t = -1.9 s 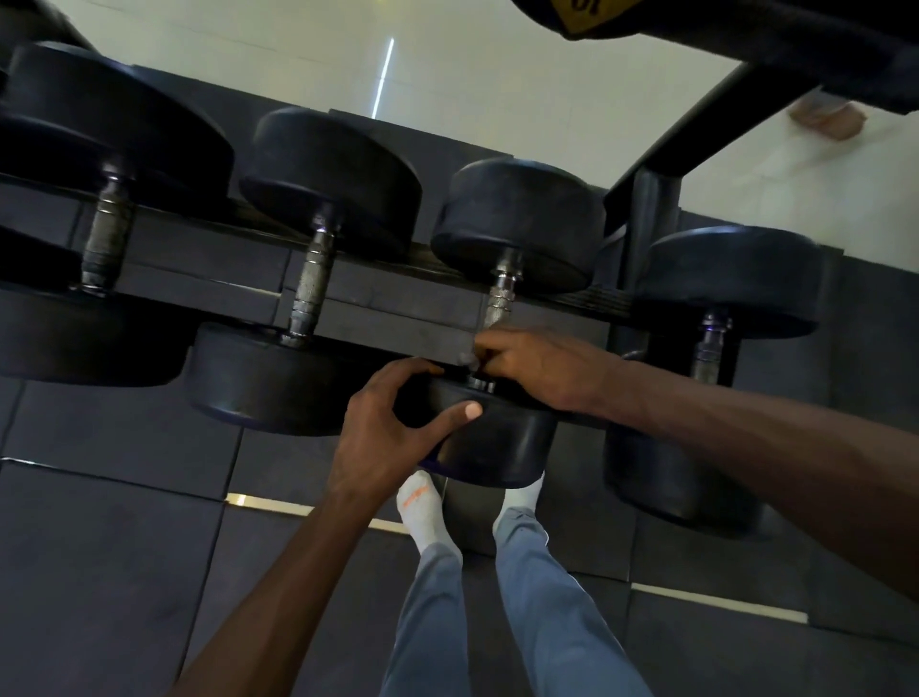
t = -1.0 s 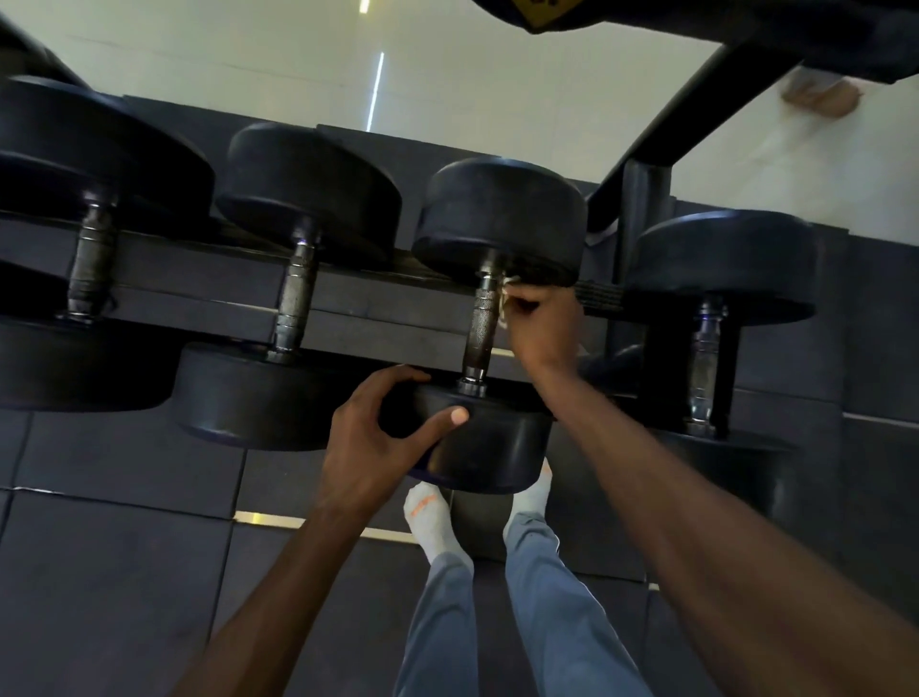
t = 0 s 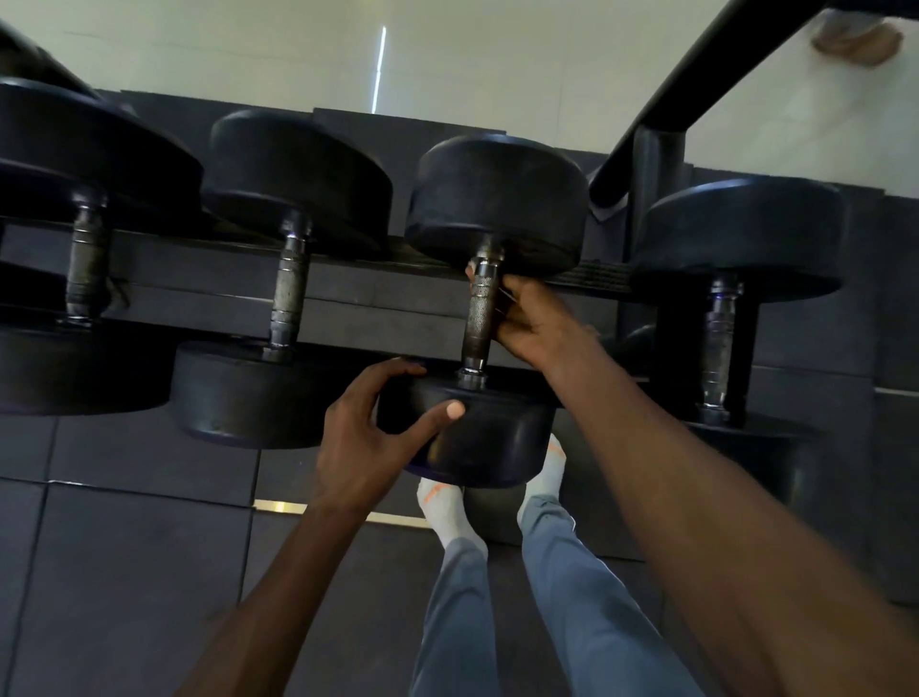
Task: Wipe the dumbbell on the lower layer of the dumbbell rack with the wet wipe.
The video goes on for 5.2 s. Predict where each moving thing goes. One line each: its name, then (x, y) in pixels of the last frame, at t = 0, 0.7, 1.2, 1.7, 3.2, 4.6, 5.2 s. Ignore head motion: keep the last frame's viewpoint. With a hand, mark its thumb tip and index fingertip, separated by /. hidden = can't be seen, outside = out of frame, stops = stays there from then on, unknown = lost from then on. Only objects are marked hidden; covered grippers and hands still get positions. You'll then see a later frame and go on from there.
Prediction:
crumpled white wet wipe: (471, 270) (472, 277) (494, 349) (497, 352) (545, 356) (696, 379) (705, 390)
left hand: (452, 410)/(424, 367) (452, 411)/(424, 366) (451, 410)/(424, 367) (450, 413)/(421, 367) (518, 413)/(488, 374) (781, 464)/(706, 414) (792, 476)/(721, 412)
right hand: (487, 282)/(480, 271) (496, 307)/(491, 286) (493, 369)/(479, 362) (497, 373)/(481, 373) (553, 352)/(541, 332) (737, 403)/(710, 405) (695, 395)/(680, 388)

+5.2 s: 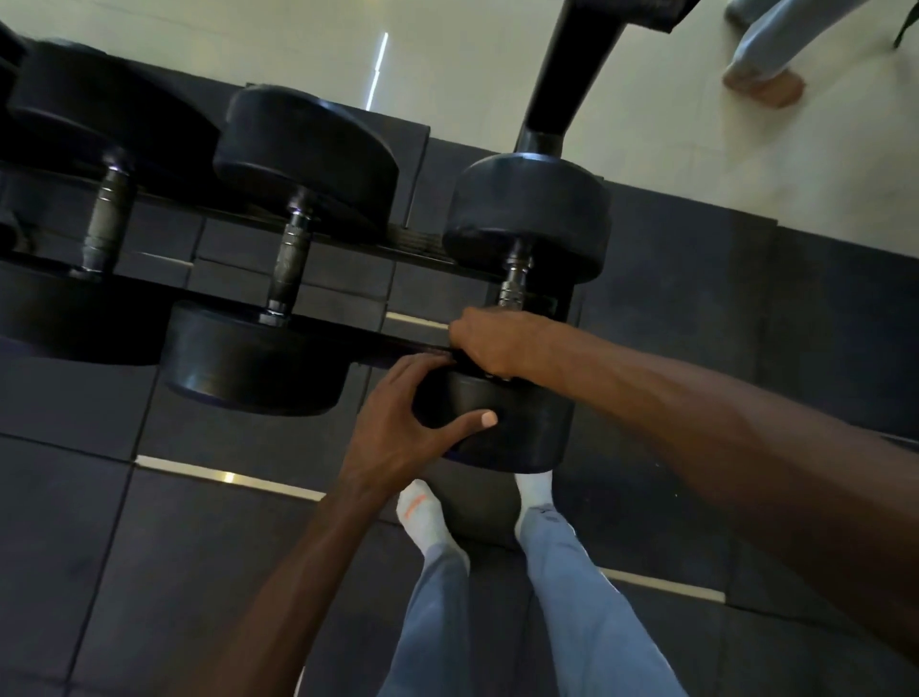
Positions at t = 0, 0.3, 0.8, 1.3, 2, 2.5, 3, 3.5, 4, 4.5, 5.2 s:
crumpled white wet wipe: (479, 351) (482, 356) (488, 365) (512, 363) (520, 371) (521, 372) (517, 369) (500, 328) (483, 286) hidden hidden
right hand: (469, 354)/(464, 349) (500, 354)/(484, 364) (518, 370)/(497, 365) (511, 369)/(517, 359) (518, 376)/(513, 365) (522, 372)/(509, 366) (518, 373)/(511, 364) (480, 325)/(476, 326) (500, 293)/(499, 300) (489, 331)/(481, 330) unknown

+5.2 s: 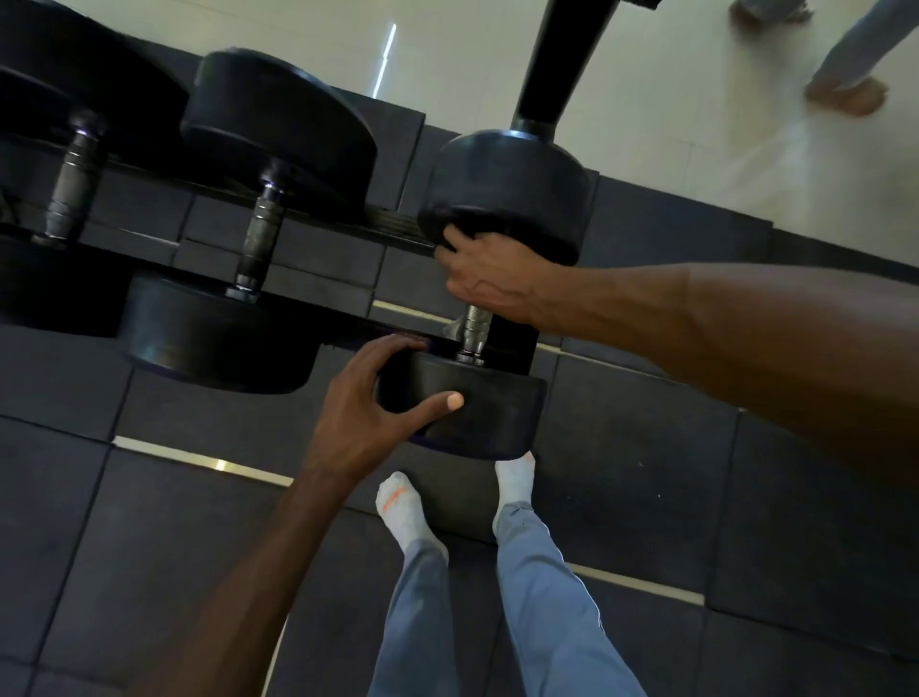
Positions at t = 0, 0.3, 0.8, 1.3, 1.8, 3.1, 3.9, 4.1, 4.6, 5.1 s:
crumpled white wet wipe: hidden hidden (485, 249) (509, 261) (508, 272) (490, 333) (488, 349) (483, 350) (452, 316) (448, 345)

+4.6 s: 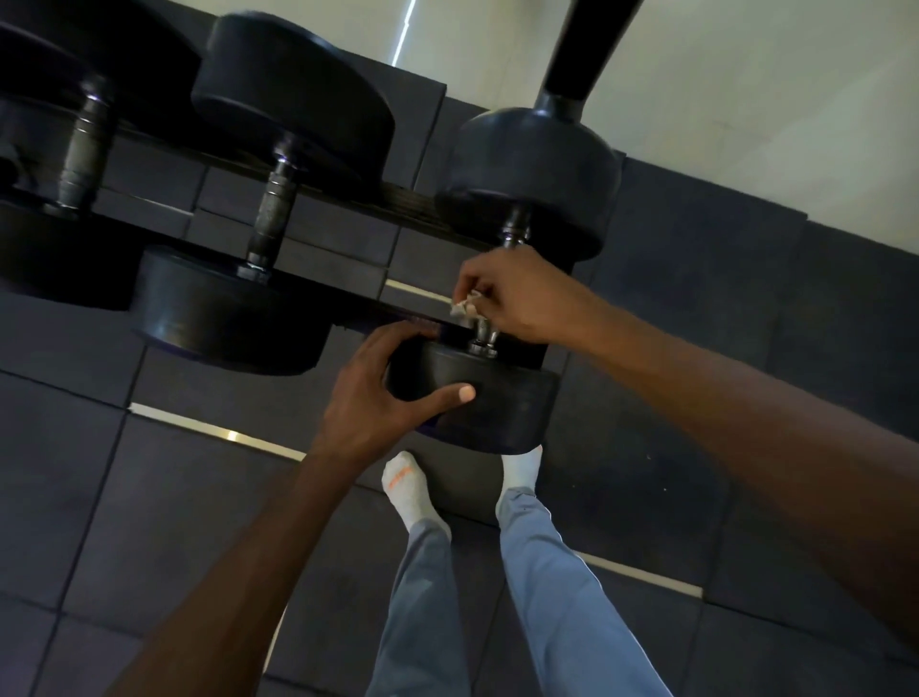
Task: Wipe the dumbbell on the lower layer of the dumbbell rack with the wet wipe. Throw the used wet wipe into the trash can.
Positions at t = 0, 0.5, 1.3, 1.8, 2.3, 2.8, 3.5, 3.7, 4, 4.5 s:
crumpled white wet wipe: (467, 306) (461, 335) (113, 203) hidden hidden hidden hidden hidden hidden hidden
left hand: (466, 390)/(438, 334) (468, 393)/(439, 336) outside unknown
right hand: (475, 305)/(459, 304) (481, 330)/(466, 334) (169, 222)/(177, 94) unknown

